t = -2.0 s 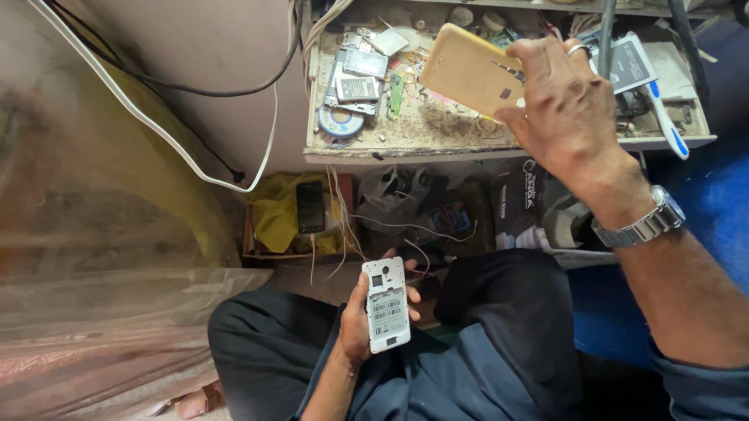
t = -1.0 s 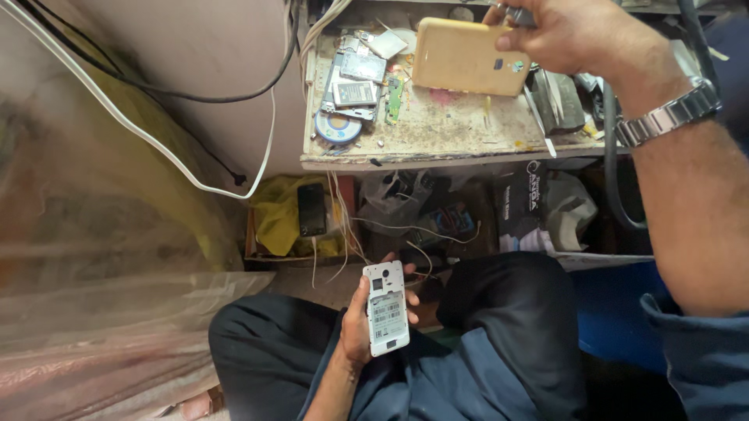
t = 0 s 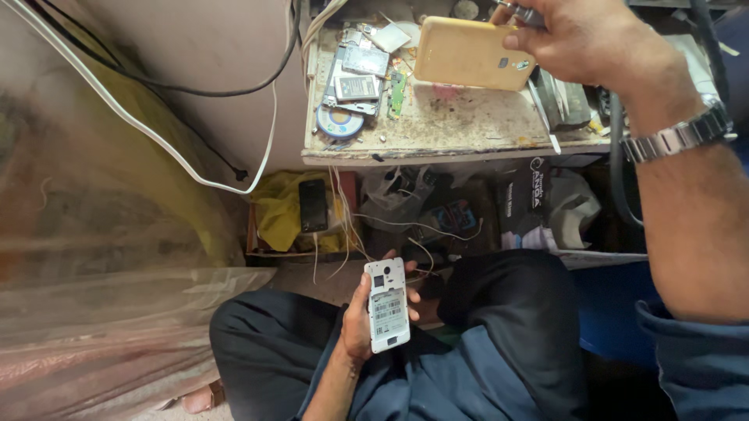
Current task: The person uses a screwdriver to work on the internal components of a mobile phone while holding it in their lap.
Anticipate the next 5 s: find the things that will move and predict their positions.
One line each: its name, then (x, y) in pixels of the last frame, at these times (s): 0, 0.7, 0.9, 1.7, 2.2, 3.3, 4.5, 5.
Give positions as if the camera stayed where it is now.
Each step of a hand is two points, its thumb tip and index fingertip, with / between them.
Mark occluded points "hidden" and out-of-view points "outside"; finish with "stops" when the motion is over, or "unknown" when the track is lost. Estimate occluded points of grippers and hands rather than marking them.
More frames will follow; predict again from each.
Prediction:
white smartphone with exposed back: (387, 305) (388, 303) (388, 302) (387, 301) (377, 287) stops
gold phone back cover with white inside: (477, 54) (469, 112) (470, 112) (460, 110) stops
small precision screwdriver: (521, 12) (511, 115) (518, 95) (455, 211) (424, 269) (398, 268) (404, 264) (422, 241)
left hand: (364, 272)/(393, 251) (365, 270)/(397, 249) (365, 270)/(397, 249) (360, 269)/(395, 245) (338, 257)/(382, 233) (357, 264)/(380, 235) (359, 262)/(384, 236) (353, 264)/(380, 233)
right hand: (499, 38)/(494, 19) (487, 134)/(490, 108) (492, 101)/(494, 86) (481, 87)/(478, 72) (414, 276)/(417, 257) (392, 278)/(388, 258) (394, 270)/(397, 254) (417, 249)/(419, 232)

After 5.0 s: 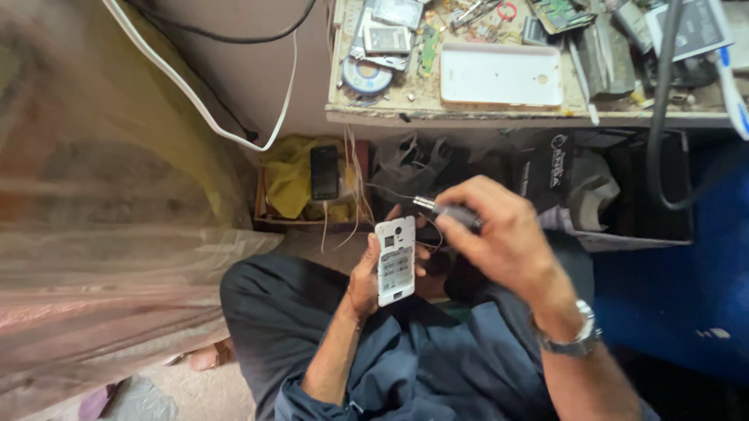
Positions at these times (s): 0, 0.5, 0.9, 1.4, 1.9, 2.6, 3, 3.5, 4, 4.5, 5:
small precision screwdriver: (447, 212) (479, 148) (507, 92) (546, 16) (432, 232) (414, 231) (417, 232) (422, 233) (425, 233) (462, 196) (488, 166)
right hand: (441, 220)/(445, 202) (525, 66)/(532, 73) (523, 78)/(517, 72) (525, 44)/(534, 42) (421, 244)/(423, 226) (407, 233)/(411, 222) (404, 240)/(416, 211) (410, 237)/(408, 216) (414, 243)/(417, 225) (458, 204)/(456, 189) (540, 57)/(536, 50)

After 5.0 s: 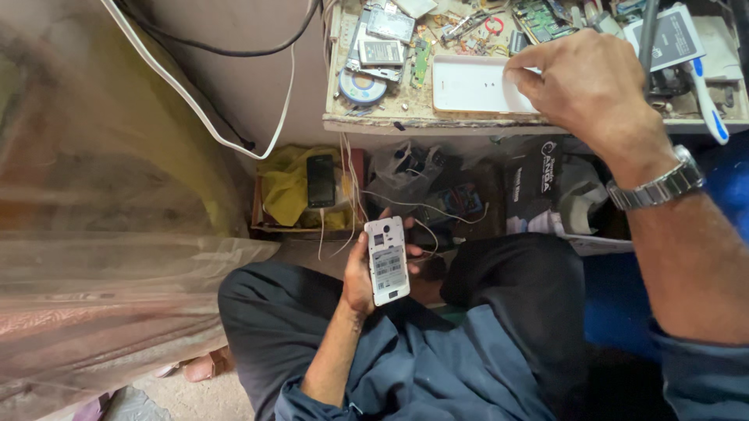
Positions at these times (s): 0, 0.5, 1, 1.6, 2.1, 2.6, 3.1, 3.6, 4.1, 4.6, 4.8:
small precision screwdriver: (475, 176) (500, 145) (408, 248) (404, 249) (406, 247) (407, 248) (405, 246) (410, 246) (426, 238) (437, 220) (441, 213)
left hand: (362, 232)/(390, 209) (362, 234)/(398, 214) (364, 231)/(400, 217) (370, 232)/(401, 220) (369, 231)/(395, 211) (372, 237)/(393, 219) (374, 234)/(394, 215) (373, 232)/(401, 222) (373, 233)/(398, 213) stops
right hand: (520, 74)/(517, 67) (498, 162)/(494, 133) (395, 252)/(396, 237) (396, 257)/(391, 241) (396, 254)/(393, 239) (397, 258)/(402, 233) (399, 249)/(399, 234) (398, 254)/(403, 231) (417, 248)/(416, 231) (517, 72)/(522, 64) (506, 72)/(511, 63)

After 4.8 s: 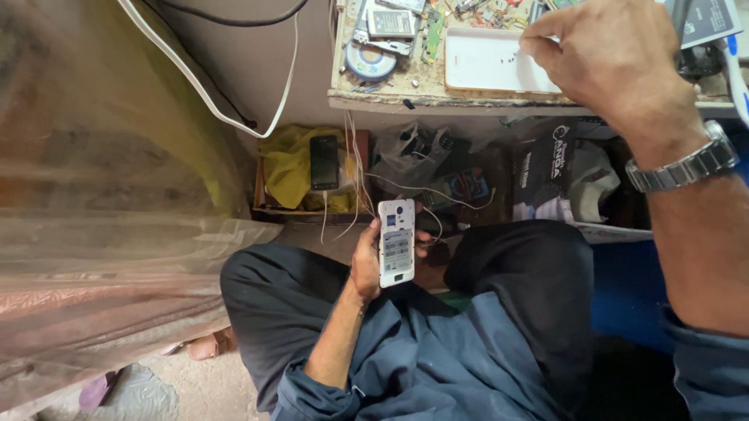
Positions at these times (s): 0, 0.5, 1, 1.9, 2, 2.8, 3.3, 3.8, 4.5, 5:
small precision screwdriver: (452, 198) (465, 178) (441, 229) (432, 228) (434, 227) (437, 227) (443, 226) (477, 176) (550, 28) (418, 242)
right hand: (528, 48)/(534, 37) (471, 200)/(471, 170) (428, 228)/(433, 217) (422, 233)/(430, 206) (425, 231)/(422, 214) (430, 234)/(430, 212) (433, 231)/(437, 218) (478, 183)/(478, 168) (537, 48)/(544, 26) (409, 251)/(408, 232)

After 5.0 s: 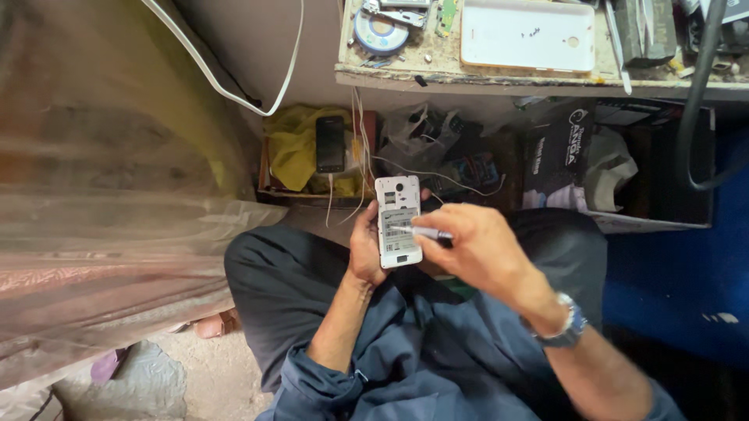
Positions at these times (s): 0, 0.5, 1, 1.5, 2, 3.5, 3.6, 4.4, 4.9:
small precision screwdriver: (426, 233) (415, 241) (413, 245) (414, 243) (415, 240) (479, 172) (515, 135) (557, 60) (452, 226)
left hand: (373, 202)/(410, 187) (376, 202)/(413, 187) (383, 207)/(415, 199) (380, 207)/(411, 193) (384, 203)/(416, 197) (381, 202)/(422, 195) stops
right hand: (416, 242)/(416, 223) (406, 247)/(407, 230) (408, 252)/(411, 240) (408, 253)/(407, 230) (407, 251)/(408, 226) (487, 178)/(481, 163) (524, 140)/(514, 124) (539, 76)/(538, 26) (447, 235)/(448, 220)

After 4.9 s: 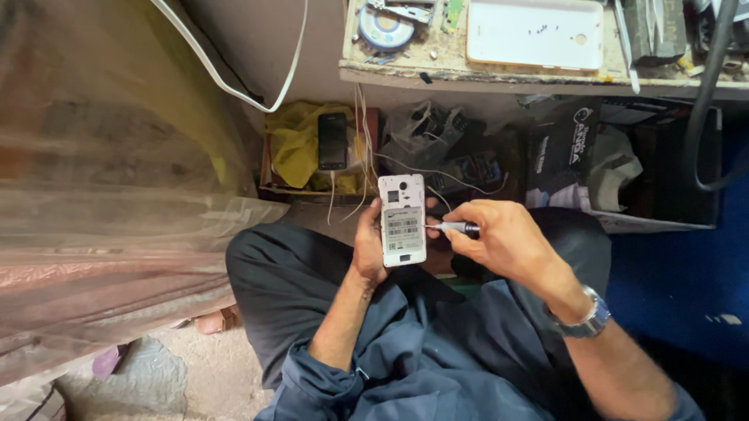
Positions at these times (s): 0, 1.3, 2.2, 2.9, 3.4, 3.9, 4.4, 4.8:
right hand: (449, 236)/(450, 220) (445, 235)/(451, 224) (435, 240)/(436, 225) (429, 232)/(440, 222) stops

